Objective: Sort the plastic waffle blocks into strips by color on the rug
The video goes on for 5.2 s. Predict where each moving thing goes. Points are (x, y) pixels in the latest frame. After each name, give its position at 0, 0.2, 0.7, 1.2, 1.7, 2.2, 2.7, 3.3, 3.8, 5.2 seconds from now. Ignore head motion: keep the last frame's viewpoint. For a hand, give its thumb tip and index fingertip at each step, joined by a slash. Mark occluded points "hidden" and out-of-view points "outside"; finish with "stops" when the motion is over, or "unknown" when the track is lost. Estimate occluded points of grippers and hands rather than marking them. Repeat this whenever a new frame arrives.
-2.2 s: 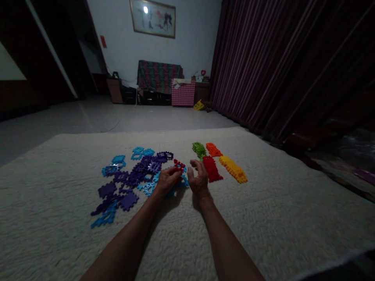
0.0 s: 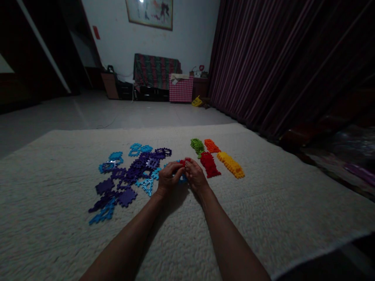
red waffle block: (183, 163) (185, 164) (207, 160) (213, 167) hidden hidden hidden hidden hidden hidden
red waffle block: hidden hidden (178, 161) (178, 162) (182, 167) (185, 163) (195, 162) (212, 165) (211, 176) hidden
left hand: (183, 168)/(184, 168) (183, 168)/(184, 167) (177, 166)/(181, 165) (175, 168)/(180, 166) (183, 169)/(182, 160) (182, 169)/(184, 171) (181, 169)/(183, 170) (178, 168)/(181, 169) (176, 167)/(179, 168) (160, 154)/(162, 154)
right hand: (186, 161)/(185, 159) (188, 161)/(189, 158) (203, 161)/(206, 158) (210, 168)/(213, 165) (185, 163)/(184, 163) (187, 160)/(190, 156) (191, 163)/(192, 160) (209, 165)/(208, 166) (212, 165)/(216, 165) (166, 155)/(167, 151)

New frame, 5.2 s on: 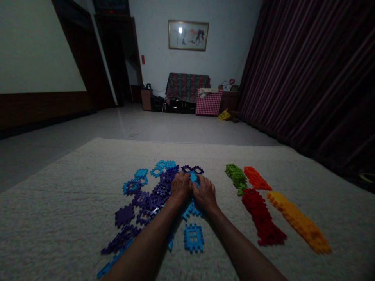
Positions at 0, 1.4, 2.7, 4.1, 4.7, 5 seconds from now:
light blue open square block: (193, 178) (188, 179) (202, 170) (206, 167) stops
left hand: (188, 180)/(190, 179) (179, 176)/(183, 170) stops
right hand: (195, 182)/(196, 176) (193, 181)/(187, 174) (206, 176)/(201, 167) (205, 170)/(209, 164) (199, 167)/(199, 162) (188, 171)/(190, 166)

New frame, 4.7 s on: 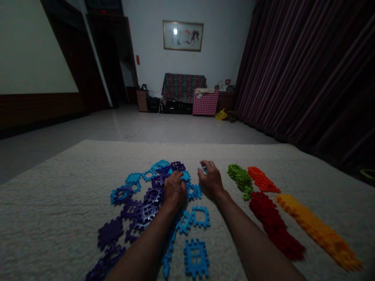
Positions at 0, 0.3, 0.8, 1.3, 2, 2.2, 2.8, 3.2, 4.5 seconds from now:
light blue solid square block: (186, 176) (185, 176) (192, 170) (192, 176) (203, 164) (207, 165) stops
light blue window block: (194, 191) (194, 191) (194, 191) (194, 191) (194, 191) (194, 191) (194, 191) (192, 190) (191, 180)
right hand: (199, 169)/(199, 164) (187, 174)/(189, 168) (197, 168)/(194, 163) (191, 178)/(193, 170) (200, 168)/(202, 162) (206, 166)/(208, 162) (202, 168)/(200, 164) (194, 182)/(192, 184) (190, 180)/(191, 178)

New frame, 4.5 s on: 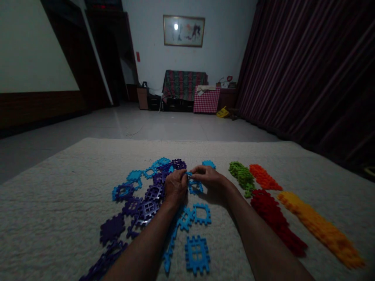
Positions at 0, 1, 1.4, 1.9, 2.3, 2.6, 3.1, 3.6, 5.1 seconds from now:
light blue window block: (192, 177) (209, 162) (208, 162) (209, 164) (209, 164) (209, 164) (209, 164) (209, 164) hidden
light blue square frame block: (196, 187) (196, 187) (196, 187) (196, 187) (196, 187) (195, 187) (199, 186) (203, 185) (209, 161)
left hand: (185, 174)/(187, 171) (181, 176)/(183, 167) (181, 176)/(184, 168) (179, 175)/(186, 167) (178, 175)/(186, 168) (185, 191)/(189, 185) (188, 188)/(191, 188) (188, 191)/(192, 191) (189, 192)/(193, 192)
right hand: (191, 177)/(192, 175) (206, 164)/(208, 159) (207, 164)/(209, 158) (210, 174)/(209, 168) (200, 194)/(196, 183) (200, 194)/(193, 186) (202, 182)/(198, 179) (207, 181)/(205, 175) (208, 162)/(213, 156)

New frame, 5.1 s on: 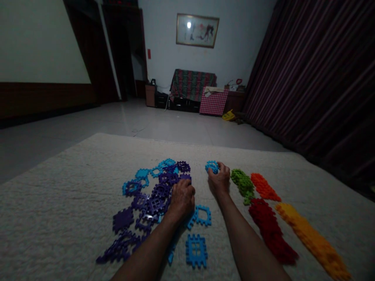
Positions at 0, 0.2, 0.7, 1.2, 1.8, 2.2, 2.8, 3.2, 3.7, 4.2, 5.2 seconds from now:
light blue arch-hole block: (203, 215) (203, 215) (203, 215) (203, 215) (203, 215) (202, 212) (202, 203) (212, 191) (211, 190) (210, 194) (210, 194)
right hand: (211, 167)/(217, 162) (210, 168)/(216, 163) (206, 170)/(217, 162) (208, 170)/(217, 164) (208, 172)/(219, 163) (201, 213)/(196, 201) (202, 205)/(197, 199) (216, 186)/(211, 182) (208, 192)/(211, 185) (213, 187)/(210, 181) (209, 195)/(210, 186)

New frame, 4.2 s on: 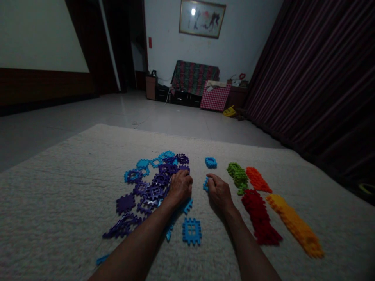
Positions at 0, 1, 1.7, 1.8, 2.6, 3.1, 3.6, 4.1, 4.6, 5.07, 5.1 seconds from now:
light blue arch-hole block: (207, 184) (207, 185) (211, 159) stops
light blue round-hole block: (156, 163) (156, 163) (156, 163) (156, 163) (156, 163) (156, 163) (156, 163) (158, 159) (161, 155) (163, 152) (162, 151)
left hand: (189, 184)/(192, 185) (189, 184)/(193, 184) (189, 184)/(192, 184) (189, 183)/(192, 185) (189, 183)/(192, 180) (183, 176)/(179, 167) (179, 178)/(178, 175) (166, 155)/(162, 152) (166, 159)/(163, 157) (163, 152)/(163, 148) (164, 152)/(164, 148)
right hand: (210, 178)/(207, 173) (206, 186)/(208, 178) (210, 159)/(213, 155) (209, 159)/(213, 155) (212, 181)/(208, 177) (209, 179)/(206, 177) stops

